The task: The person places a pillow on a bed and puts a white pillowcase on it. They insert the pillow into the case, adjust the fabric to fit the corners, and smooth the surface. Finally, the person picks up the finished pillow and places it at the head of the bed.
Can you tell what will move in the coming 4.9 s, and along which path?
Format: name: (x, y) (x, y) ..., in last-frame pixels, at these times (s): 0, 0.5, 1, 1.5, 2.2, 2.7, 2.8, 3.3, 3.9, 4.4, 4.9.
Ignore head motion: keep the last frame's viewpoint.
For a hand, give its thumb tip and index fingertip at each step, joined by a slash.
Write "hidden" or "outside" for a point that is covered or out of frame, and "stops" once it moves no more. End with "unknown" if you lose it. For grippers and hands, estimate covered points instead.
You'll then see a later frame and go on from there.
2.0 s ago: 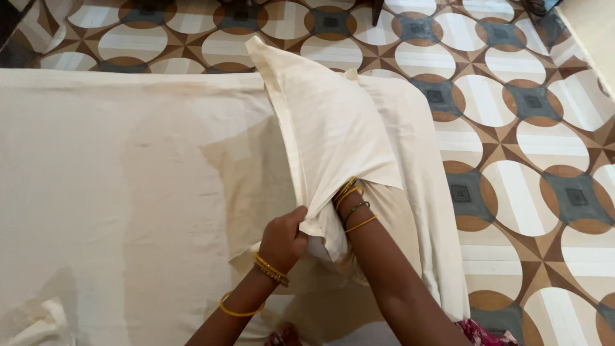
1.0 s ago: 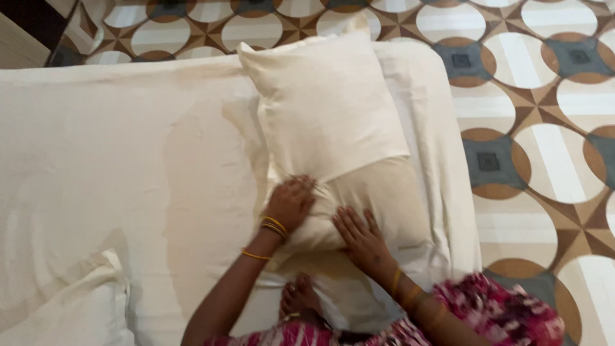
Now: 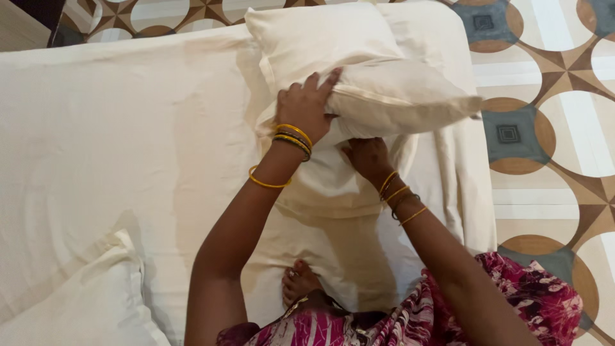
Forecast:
white pillowcase: (325, 48) (335, 71) (328, 78) (329, 86) (330, 81) (333, 74) (332, 74) (332, 60) (331, 77) (324, 87) (319, 88)
beige pillow: (384, 96) (363, 143) (322, 145) (315, 155) (325, 163) (332, 138) (330, 139) (338, 122) (331, 140) (319, 153) (325, 165)
left hand: (330, 117)/(336, 66) (308, 196)/(316, 136) (366, 183)/(369, 176) (378, 173)/(376, 175) (337, 234)/(346, 227) (349, 206)/(355, 168) (352, 203)/(358, 166) (370, 175)/(382, 154) (356, 197)/(358, 168) (360, 203)/(358, 190) (346, 215)/(350, 198)
right hand: (345, 152)/(350, 138) (385, 193)/(386, 182) (380, 193)/(383, 182) (364, 202)/(368, 196) (378, 197)/(383, 195) (362, 202)/(370, 190) (363, 198)/(371, 187) (387, 168)/(386, 158) (363, 178)/(359, 170) (312, 177)/(308, 167) (325, 144)/(329, 142)

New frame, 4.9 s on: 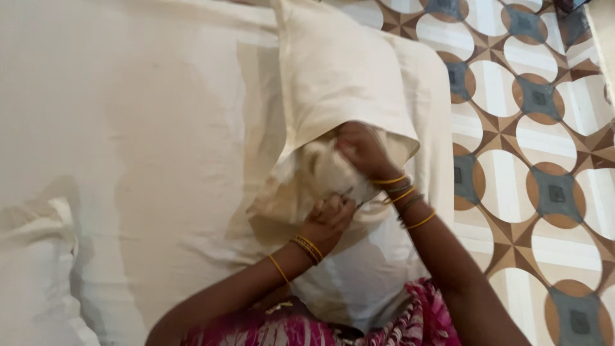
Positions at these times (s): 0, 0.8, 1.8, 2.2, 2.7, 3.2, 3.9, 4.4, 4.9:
white pillowcase: (344, 91) (323, 114) (344, 128) (349, 124) (360, 123) (353, 131) (346, 125) (351, 125) (344, 126)
beige pillow: (332, 168) (362, 163) (378, 177) (380, 168) (379, 162) (388, 166) (383, 167) (372, 153) (363, 155)
left hand: (341, 222)/(349, 206) (329, 188)/(329, 187) (344, 212)/(367, 203) (382, 208)/(379, 206) (345, 193)/(368, 184) (380, 211)/(387, 206) (395, 185)/(390, 191) (328, 171)/(322, 171) (317, 167)/(316, 161)
right hand: (337, 147)/(340, 147) (308, 182)/(306, 176) (363, 228)/(366, 216) (434, 200)/(428, 198) (438, 205)/(439, 203) (406, 214)/(408, 198) (407, 190)/(406, 185) (402, 177)/(407, 167) (399, 164)/(404, 163)

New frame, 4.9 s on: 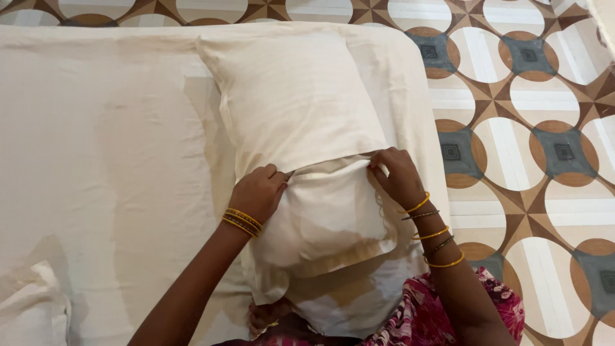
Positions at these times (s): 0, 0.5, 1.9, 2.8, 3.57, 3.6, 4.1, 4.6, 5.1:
white pillowcase: (306, 139) (304, 138) (306, 142) (301, 141) (295, 146) (295, 144) (290, 148) (296, 148) (306, 145)
beige pillow: (332, 165) (323, 163) (324, 175) (323, 171) (301, 187) (300, 187) (286, 189) hidden hidden
left hand: (286, 187)/(284, 180) (306, 182)/(298, 164) (370, 224)/(371, 184) (316, 213)/(322, 190) (290, 223)/(287, 207) (285, 222)/(283, 210) (292, 239)/(279, 203) (272, 215)/(264, 200) (291, 184)/(295, 169)
right hand: (372, 167)/(375, 165) (358, 166)/(356, 165) (386, 153)/(387, 149) (397, 150)/(402, 146) (318, 183)/(325, 155) (318, 186)/(326, 157) (293, 173)/(286, 167) (301, 199)/(296, 194) (321, 221)/(334, 193)

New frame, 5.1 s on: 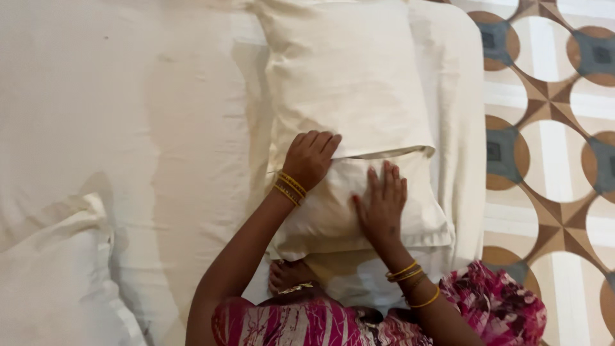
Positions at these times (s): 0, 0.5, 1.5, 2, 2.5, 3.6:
left hand: (330, 152)/(337, 137) (348, 170)/(353, 162) (354, 171)/(360, 166) (325, 168)/(333, 157) (347, 130)/(342, 95) (297, 142)/(278, 137)
right hand: (354, 193)/(372, 167) (354, 166)/(361, 149) (405, 155)/(408, 146) (426, 168)/(447, 154) (370, 102)/(406, 77) (416, 121)/(411, 138)

